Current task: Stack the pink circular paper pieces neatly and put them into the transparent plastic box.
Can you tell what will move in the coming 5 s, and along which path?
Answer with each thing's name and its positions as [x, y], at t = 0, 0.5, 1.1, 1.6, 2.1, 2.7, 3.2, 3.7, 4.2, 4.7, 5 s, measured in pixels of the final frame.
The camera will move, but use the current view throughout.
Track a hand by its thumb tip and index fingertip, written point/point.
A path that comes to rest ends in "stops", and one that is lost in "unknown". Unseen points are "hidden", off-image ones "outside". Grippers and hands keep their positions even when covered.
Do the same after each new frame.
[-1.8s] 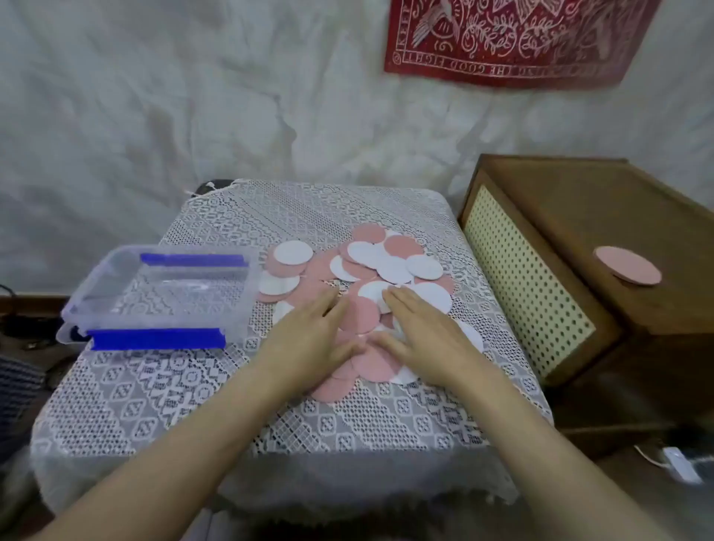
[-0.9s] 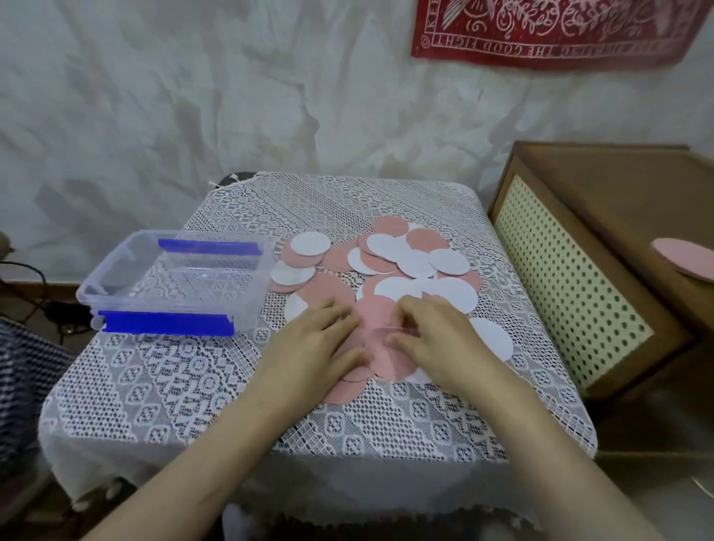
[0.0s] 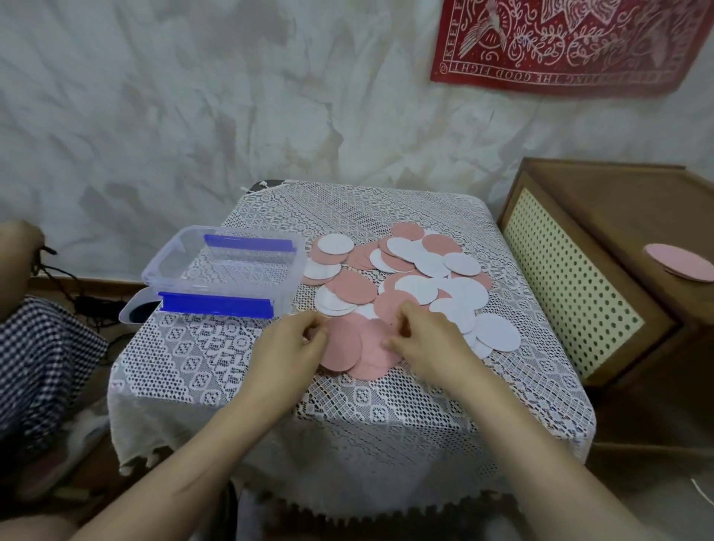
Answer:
transparent plastic box with blue latches: [226, 270] [226, 270] [226, 270] [226, 270] [226, 270] [226, 270] [241, 287] [250, 293] [240, 291] [238, 288] [235, 286]
stack of pink paper circles: [339, 344] [352, 346] [322, 350] [331, 343] [320, 342] [288, 275] [298, 285] [237, 272] [226, 300] [221, 295] [218, 291]
left hand: [320, 327]/[327, 338] [341, 337]/[351, 334] [313, 336]/[319, 320] [316, 339]/[333, 312] [304, 338]/[315, 317] [174, 297]/[156, 302] [180, 300]/[158, 281] [210, 306]/[168, 259] stops
right hand: [385, 340]/[401, 337] [356, 346]/[375, 335] [377, 325]/[388, 325] [337, 338]/[348, 335] [340, 336]/[329, 332] [308, 278]/[303, 268] [322, 290]/[312, 284] [261, 269]/[254, 263] [249, 291]/[262, 277] [237, 311]/[253, 287] [233, 306]/[246, 285]

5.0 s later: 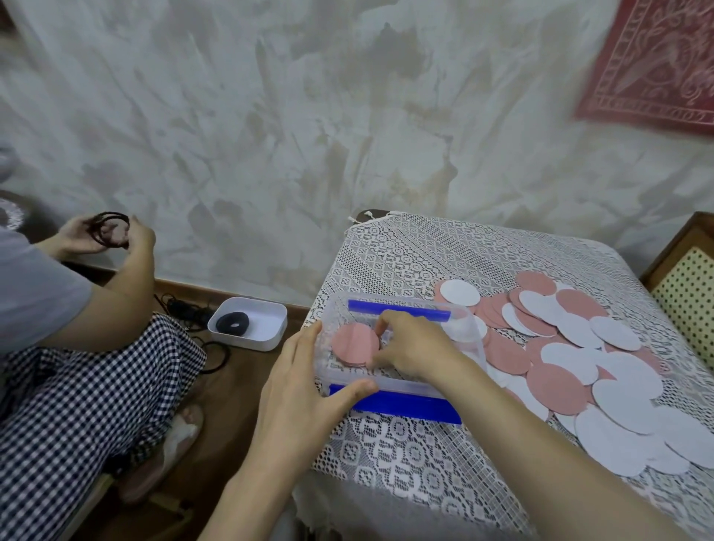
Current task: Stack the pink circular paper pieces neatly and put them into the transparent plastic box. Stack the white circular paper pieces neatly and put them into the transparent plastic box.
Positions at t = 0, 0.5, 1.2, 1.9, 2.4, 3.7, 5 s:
transparent plastic box with blue latches: [397, 355] [397, 355] [414, 366] stops
white-topped stack of paper circles: hidden hidden hidden [612, 445] [612, 445] [554, 452] [548, 443]
left hand: [375, 379]/[320, 311] [375, 380]/[323, 312] [440, 332]/[408, 298] [594, 424]/[572, 406] [583, 430]/[570, 412] [536, 422]/[526, 436] [533, 427]/[542, 403]
right hand: [369, 361]/[380, 337] [369, 364]/[383, 349] [473, 340]/[477, 320] [629, 432]/[621, 405] [621, 410]/[625, 392] [555, 418]/[569, 392] [600, 485]/[605, 454]

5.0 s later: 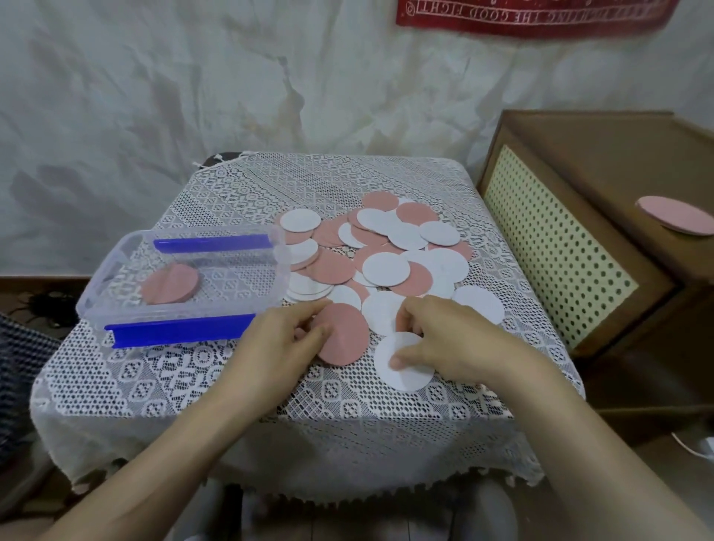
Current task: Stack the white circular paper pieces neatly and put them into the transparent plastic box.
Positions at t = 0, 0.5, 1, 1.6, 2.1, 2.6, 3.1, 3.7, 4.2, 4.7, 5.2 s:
white-topped stack of paper circles: [340, 334] [365, 328] [355, 331] [337, 340] [271, 293] [192, 267] [169, 282] [172, 283] [171, 278] [176, 278] [179, 276]
left hand: [327, 323]/[339, 299] [336, 315]/[357, 295] [335, 329]/[346, 295] [309, 334]/[319, 328] [148, 331]/[128, 348] [142, 297]/[111, 258] [151, 304]/[93, 247] [153, 301]/[100, 248] [154, 302]/[99, 248] [154, 301]/[102, 244] [186, 259]/[172, 244]
right hand: [390, 360]/[399, 333] [369, 314]/[375, 309] [369, 327]/[373, 326] [362, 323]/[358, 321] [300, 282]/[294, 275] [222, 253]/[214, 248] [194, 267]/[193, 269] [174, 304]/[202, 269] [174, 300]/[198, 269] [188, 304]/[205, 266] [213, 264]/[230, 244]

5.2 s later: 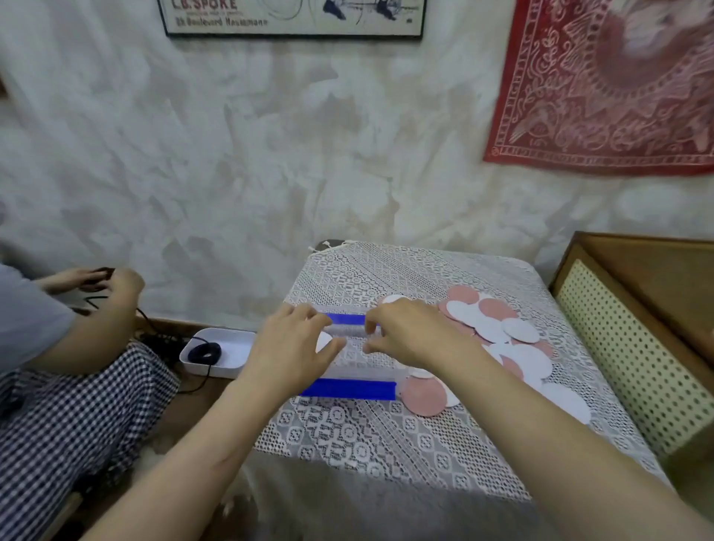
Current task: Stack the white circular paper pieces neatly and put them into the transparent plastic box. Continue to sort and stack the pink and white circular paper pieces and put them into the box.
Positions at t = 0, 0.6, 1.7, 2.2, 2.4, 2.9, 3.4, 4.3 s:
pink-topped stack of mixed paper circles: hidden [498, 405] [498, 405] [486, 404] [473, 408] [472, 408] [484, 410] [477, 405]
left hand: [343, 338]/[327, 323] [484, 370]/[458, 362] [483, 402]/[477, 388] [487, 402]/[470, 371] [463, 393]/[459, 395] [461, 389]/[454, 405] [472, 388]/[477, 388] [461, 391]/[474, 372]
right hand: [361, 344]/[369, 328] [521, 367]/[523, 355] [482, 363]/[501, 349] [497, 393]/[495, 399] [494, 390]/[490, 390] [501, 384]/[514, 387] [486, 396]/[486, 391] [508, 369]/[523, 365]

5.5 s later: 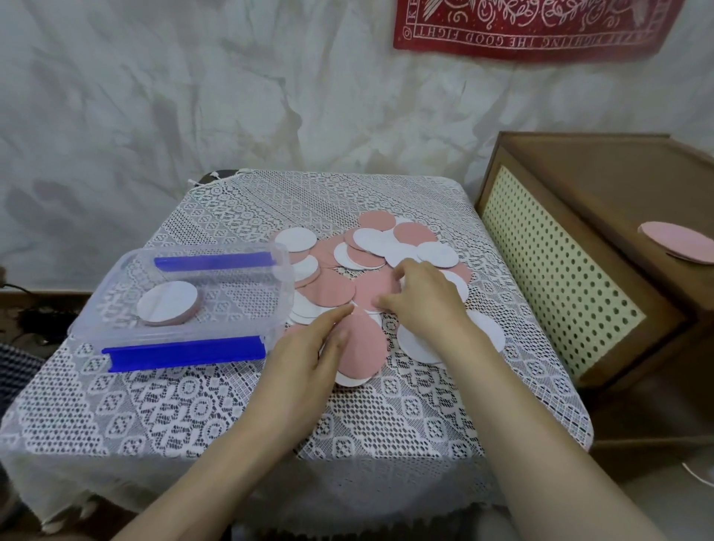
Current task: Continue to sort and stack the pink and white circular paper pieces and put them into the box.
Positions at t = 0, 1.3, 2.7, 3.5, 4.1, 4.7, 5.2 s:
pink-topped stack of mixed paper circles: [357, 347] [380, 362] [327, 365] [176, 282] [180, 297] stops
left hand: [346, 326]/[355, 300] [356, 361]/[367, 321] [262, 384]/[256, 362] [111, 319]/[78, 289] [110, 318]/[93, 274] [118, 320]/[93, 276] [108, 320]/[95, 274]
right hand: [373, 296]/[395, 285] [395, 358]/[388, 340] [351, 351]/[343, 351] [204, 271]/[192, 265] [192, 282]/[196, 282] [188, 318]/[200, 304] [190, 319]/[199, 292]

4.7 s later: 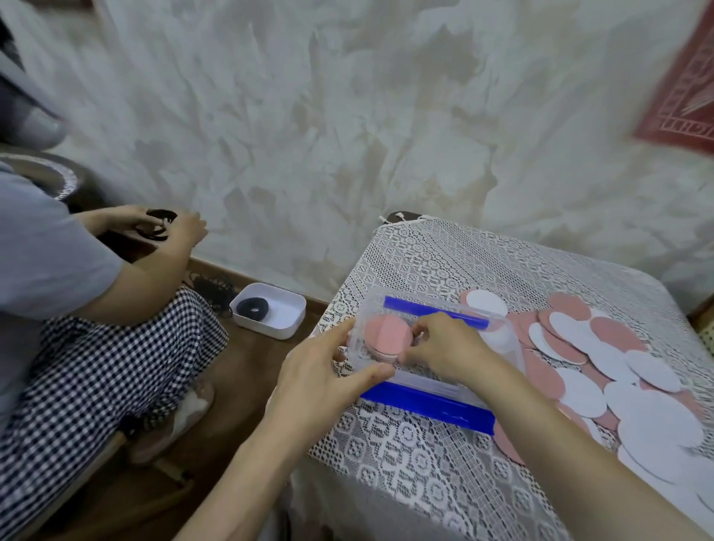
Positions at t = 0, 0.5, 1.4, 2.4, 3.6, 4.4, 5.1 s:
stack of white paper circles: hidden hidden [671, 488] [671, 488] [619, 472] [643, 482] [608, 469]
left hand: [393, 364]/[356, 309] [394, 365]/[358, 307] [546, 358]/[505, 330] [680, 485]/[620, 440] [598, 428]/[590, 430] [639, 458]/[631, 457] [590, 441]/[592, 412]
right hand: [398, 360]/[405, 348] [398, 360]/[404, 335] [579, 375]/[581, 351] [654, 457]/[665, 436] [671, 455]/[681, 466] [626, 459]/[633, 452] [651, 487]/[670, 463]

